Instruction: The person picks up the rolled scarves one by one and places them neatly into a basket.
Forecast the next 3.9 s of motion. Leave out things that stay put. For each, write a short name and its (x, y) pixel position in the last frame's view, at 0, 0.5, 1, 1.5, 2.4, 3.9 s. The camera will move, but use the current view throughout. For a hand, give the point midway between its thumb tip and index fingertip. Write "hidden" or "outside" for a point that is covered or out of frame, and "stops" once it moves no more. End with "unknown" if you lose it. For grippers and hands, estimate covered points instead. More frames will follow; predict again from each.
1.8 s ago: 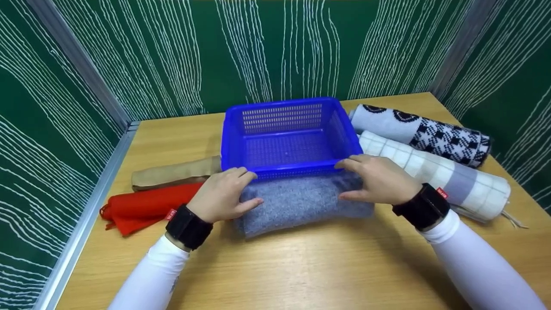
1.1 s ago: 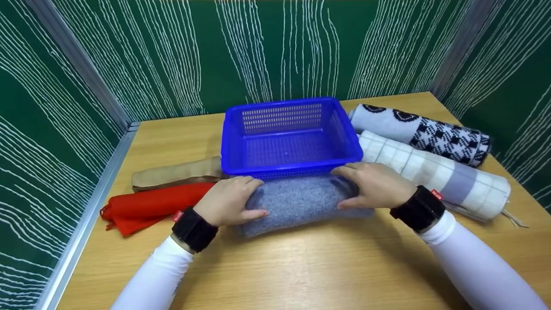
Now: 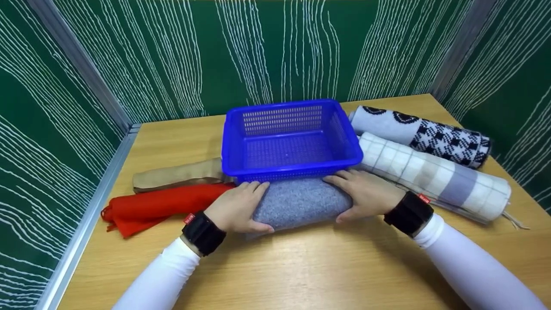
right hand: (341, 197) (341, 199) (343, 197) (344, 197) (346, 192) (353, 189)

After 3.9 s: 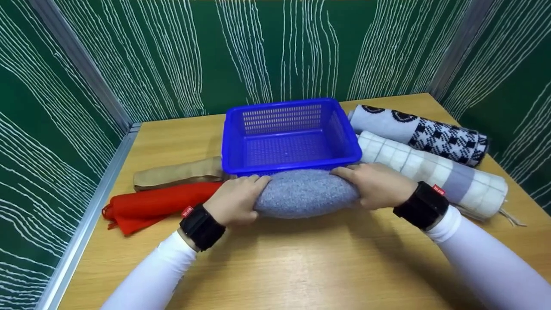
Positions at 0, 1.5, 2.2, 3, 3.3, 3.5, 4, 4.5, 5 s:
grey fuzzy rolled scarf: (306, 194) (304, 183) (303, 173) (302, 163) (301, 160) (301, 159) (300, 155) (298, 152) (298, 147)
left hand: (275, 194) (274, 188) (269, 178) (267, 167) (267, 165) (267, 164) (265, 159) (266, 156) (264, 151)
right hand: (352, 187) (350, 177) (353, 166) (355, 155) (353, 153) (353, 152) (349, 151) (348, 146) (344, 141)

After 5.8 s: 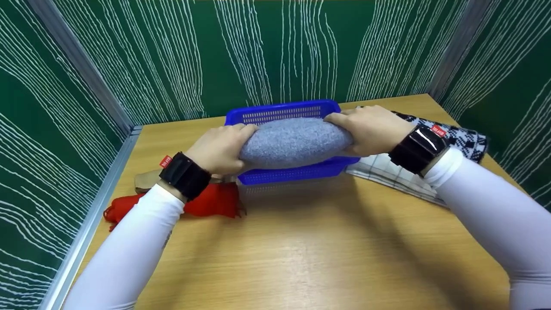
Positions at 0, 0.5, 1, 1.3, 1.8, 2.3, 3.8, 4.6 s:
right hand: (344, 137) (342, 137) (338, 140) (337, 140) (335, 140) stops

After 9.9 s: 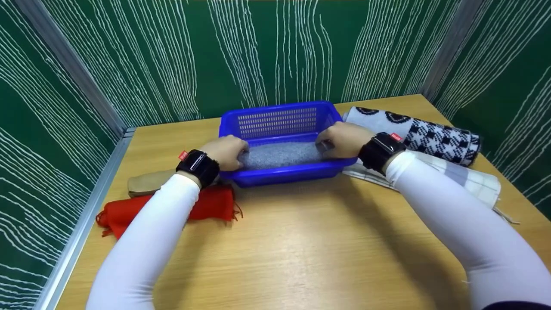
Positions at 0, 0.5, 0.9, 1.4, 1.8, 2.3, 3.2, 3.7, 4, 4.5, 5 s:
left hand: (253, 159) (255, 153) (251, 151) (246, 153) (240, 156) (234, 163) (222, 173) (216, 177) (214, 181) (204, 188) (196, 192)
right hand: (332, 151) (329, 146) (323, 141) (322, 142) (317, 144) (309, 151) (296, 160) (289, 165) (287, 167) (278, 174) (271, 179)

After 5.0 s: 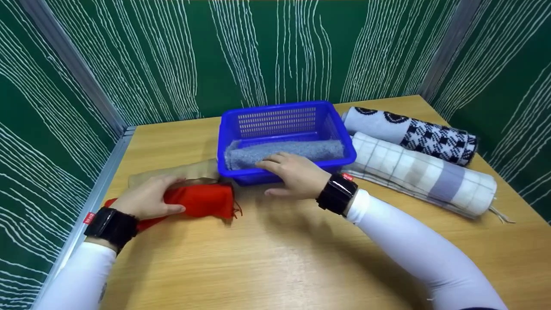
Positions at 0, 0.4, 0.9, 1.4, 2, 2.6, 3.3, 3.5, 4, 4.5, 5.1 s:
left hand: (197, 190) (194, 195) (185, 198) (179, 201) (172, 206) (167, 209) (161, 211) (161, 212) (161, 210) (166, 208) (167, 207)
right hand: (271, 177) (267, 179) (261, 181) (254, 184) (246, 188) (238, 195) (229, 201) stops

